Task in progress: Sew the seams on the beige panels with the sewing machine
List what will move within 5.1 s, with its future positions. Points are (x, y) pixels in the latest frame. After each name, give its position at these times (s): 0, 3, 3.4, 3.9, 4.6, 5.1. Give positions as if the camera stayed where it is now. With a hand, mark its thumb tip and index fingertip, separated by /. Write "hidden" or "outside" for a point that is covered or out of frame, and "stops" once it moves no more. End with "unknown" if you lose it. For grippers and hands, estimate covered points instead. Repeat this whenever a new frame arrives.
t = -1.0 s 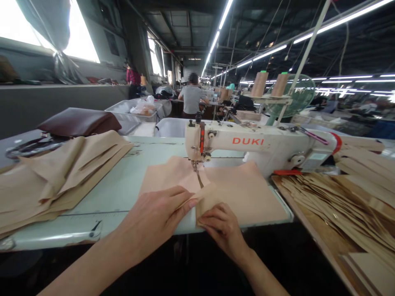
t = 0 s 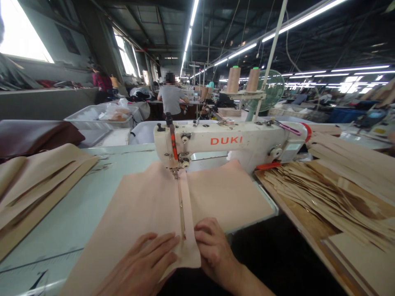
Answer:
beige panel with zipper slit: (180, 212) (175, 187) (174, 183) (174, 179) (173, 176) (173, 176)
left hand: (172, 269)/(180, 263) (174, 234)/(180, 198) (173, 221)/(180, 189) (171, 217)/(179, 184) (174, 204)/(180, 177) (175, 203)/(179, 178)
right hand: (193, 249)/(189, 257) (182, 173)/(182, 172) (186, 180)/(177, 179) (185, 181)/(177, 182) (188, 179)/(182, 181) (188, 178)/(181, 179)

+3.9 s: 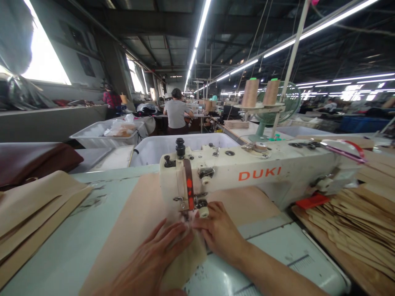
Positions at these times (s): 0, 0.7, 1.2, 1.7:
beige panel with zipper slit: (185, 226) (184, 219) (183, 218) (189, 218)
left hand: outside/(193, 237) (186, 272)/(193, 223) (188, 272)/(192, 223) (184, 259)/(191, 227)
right hand: (200, 226)/(189, 229) (203, 222)/(196, 225) (203, 220)/(193, 221) (204, 200)/(202, 199)

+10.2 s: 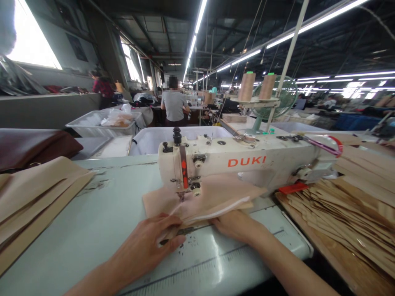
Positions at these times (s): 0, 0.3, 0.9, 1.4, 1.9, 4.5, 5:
beige panel with zipper slit: (204, 204) (206, 202) (201, 199) (204, 196) (204, 193) hidden hidden
left hand: (184, 234)/(185, 225) (177, 255)/(183, 229) (180, 242)/(184, 211) (179, 241)/(184, 208) (182, 242)/(186, 206) unknown
right hand: (211, 214)/(204, 210) (195, 242)/(190, 227) (204, 196)/(206, 202) (209, 118)/(221, 125) (249, 82)/(255, 97) (240, 100)/(239, 99) (307, 88)/(306, 95)

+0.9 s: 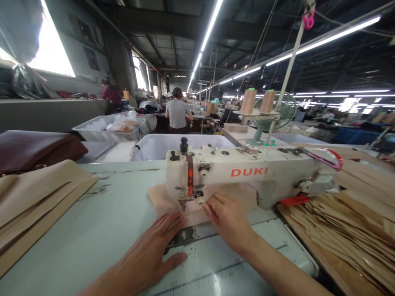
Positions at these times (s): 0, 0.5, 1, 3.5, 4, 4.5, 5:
beige panel with zipper slit: (202, 210) (205, 206) (206, 204) hidden hidden (209, 204) (208, 199)
right hand: (206, 207)/(208, 213) (212, 131)/(224, 138) (249, 101)/(255, 114) (240, 113)/(239, 112) (301, 106)/(301, 111) outside (192, 219)/(186, 217)

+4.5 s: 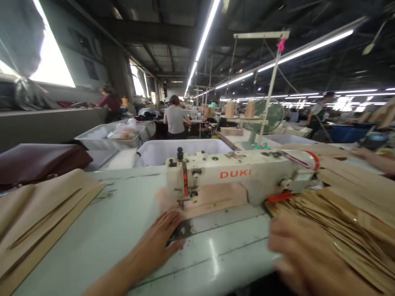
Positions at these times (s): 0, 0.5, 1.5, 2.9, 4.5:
beige panel with zipper slit: (204, 201) (203, 197) (203, 197) (220, 269) (220, 258)
left hand: (180, 239)/(184, 219) (179, 239)/(185, 215) (179, 240)/(185, 210) unknown
right hand: (240, 268)/(244, 265) (190, 215)/(185, 214) (190, 210)/(184, 212) (201, 271)/(195, 272) outside

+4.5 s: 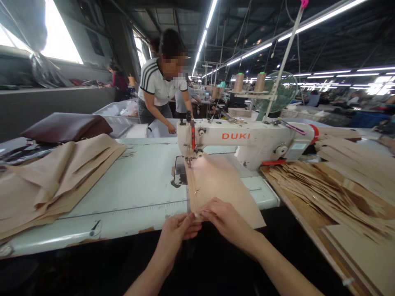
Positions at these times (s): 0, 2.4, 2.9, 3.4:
beige panel with zipper slit: (216, 191) (208, 172) stops
left hand: (197, 211)/(200, 217) (192, 190)/(196, 168) (187, 185)/(193, 165) (187, 187)/(194, 178)

